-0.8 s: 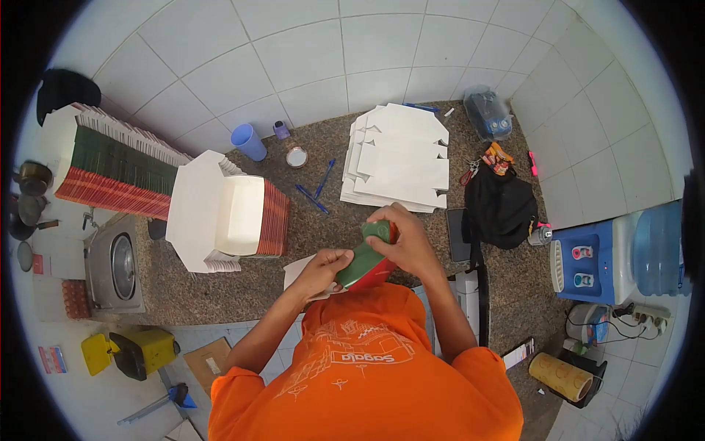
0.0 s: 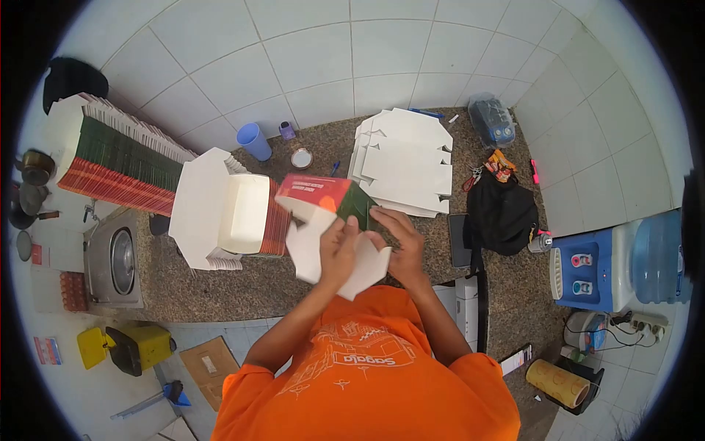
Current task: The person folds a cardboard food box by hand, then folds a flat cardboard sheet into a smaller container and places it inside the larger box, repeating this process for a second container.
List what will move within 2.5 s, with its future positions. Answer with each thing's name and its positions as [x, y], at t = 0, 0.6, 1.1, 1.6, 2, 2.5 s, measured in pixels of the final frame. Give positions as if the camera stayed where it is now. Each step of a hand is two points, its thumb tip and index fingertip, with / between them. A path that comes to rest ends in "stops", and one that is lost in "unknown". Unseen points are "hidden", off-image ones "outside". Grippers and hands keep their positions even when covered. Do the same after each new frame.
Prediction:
red and green cardboard food box with white lid: [328, 216] [354, 218] [358, 225] [319, 208] [217, 218] [226, 214]
left hand: [352, 221]/[361, 225] [347, 227]/[365, 214] [341, 253]/[342, 211] [330, 275]/[324, 232] [261, 259]/[246, 248] [252, 261]/[244, 263]
right hand: [369, 237]/[375, 214] [370, 229]/[382, 222] [428, 165]/[387, 169] [365, 174]/[365, 168] [241, 193]/[239, 179] [248, 182]/[238, 157]

